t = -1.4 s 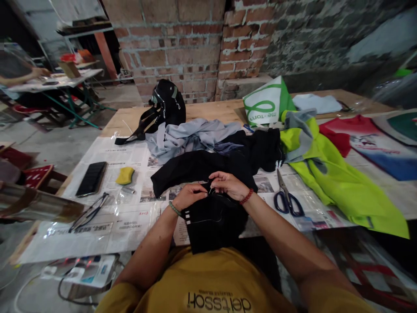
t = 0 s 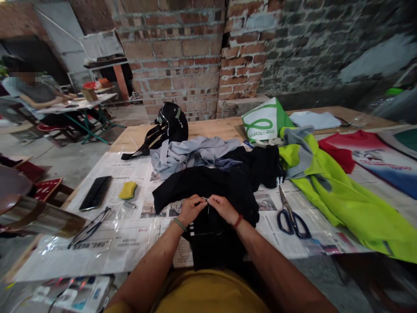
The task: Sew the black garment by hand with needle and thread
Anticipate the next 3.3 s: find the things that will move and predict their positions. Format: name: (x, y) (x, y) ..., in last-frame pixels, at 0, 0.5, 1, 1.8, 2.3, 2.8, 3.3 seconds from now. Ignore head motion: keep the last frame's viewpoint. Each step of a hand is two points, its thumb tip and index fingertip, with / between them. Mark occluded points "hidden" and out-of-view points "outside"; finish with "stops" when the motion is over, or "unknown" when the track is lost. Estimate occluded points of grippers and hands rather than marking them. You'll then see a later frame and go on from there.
sewing needle with thread: (207, 202) (211, 205) (218, 209) (217, 209) (217, 209) (219, 210) (222, 217)
left hand: (206, 203)/(207, 204) (204, 204)/(205, 205) (204, 205)/(205, 205) (203, 206)/(205, 205) (204, 206)/(206, 205) (202, 213)/(205, 210) (210, 227)/(211, 224)
right hand: (207, 200)/(210, 207) (213, 217)/(210, 202) (221, 213)/(216, 209) (219, 212)/(216, 208) (219, 213)/(216, 208) (221, 213)/(219, 209) (226, 218)/(223, 215)

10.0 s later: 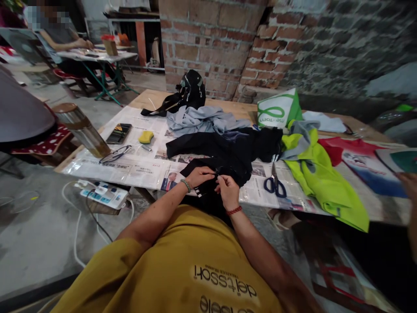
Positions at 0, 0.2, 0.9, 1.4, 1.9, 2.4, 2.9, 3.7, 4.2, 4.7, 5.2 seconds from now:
right hand: (219, 176)/(218, 178) (220, 176)/(218, 178) (217, 178)/(215, 183) (218, 182)/(216, 186) (216, 180)/(215, 183) (217, 179)/(216, 182) (216, 183)/(216, 186) stops

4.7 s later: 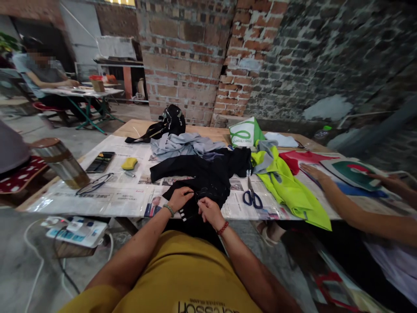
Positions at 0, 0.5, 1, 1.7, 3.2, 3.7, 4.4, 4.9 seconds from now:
sewing needle with thread: (198, 202) (198, 202) (199, 202) (198, 203) (197, 202) (201, 200) (214, 188) (216, 172)
right hand: (199, 202)/(198, 205) (199, 202)/(198, 206) (199, 203)/(198, 206) (199, 203)/(198, 206) (199, 206)/(195, 204) (203, 203)/(201, 202) (216, 188)/(217, 189) (223, 171)/(224, 173)

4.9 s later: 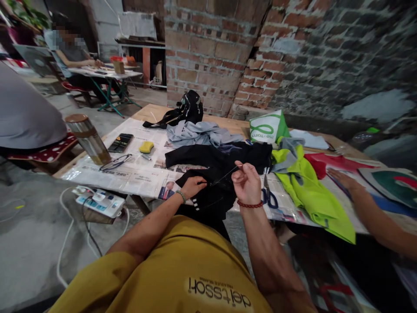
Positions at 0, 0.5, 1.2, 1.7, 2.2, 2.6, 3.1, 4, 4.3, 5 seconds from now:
sewing needle with thread: (237, 165) (247, 144) (237, 175) (231, 173) (233, 176) (233, 176) (231, 176) (212, 190) stops
left hand: (206, 184)/(207, 184) (206, 184)/(207, 184) (207, 194)/(210, 188) (197, 170)/(199, 168) (201, 180)/(201, 169) (205, 184)/(207, 181) (202, 181)/(203, 180) (204, 184)/(205, 183) (205, 186)/(207, 185) (208, 192)/(210, 192)
right hand: (245, 165)/(245, 167) (270, 134)/(267, 136) (236, 176)/(233, 177) (231, 175)/(227, 176) (232, 177)/(229, 178) (234, 177)/(230, 178) (233, 179)/(229, 177) (211, 194)/(209, 193) stops

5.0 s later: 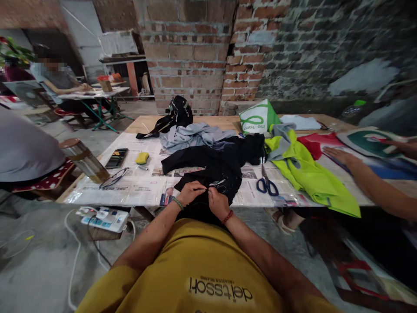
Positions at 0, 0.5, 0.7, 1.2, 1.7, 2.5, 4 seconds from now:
right hand: (210, 192)/(208, 191) (211, 191)/(208, 187) (210, 189)/(208, 186) (215, 178)/(213, 182) (209, 185)/(207, 186) (210, 180)/(209, 182) (210, 175)/(210, 177)

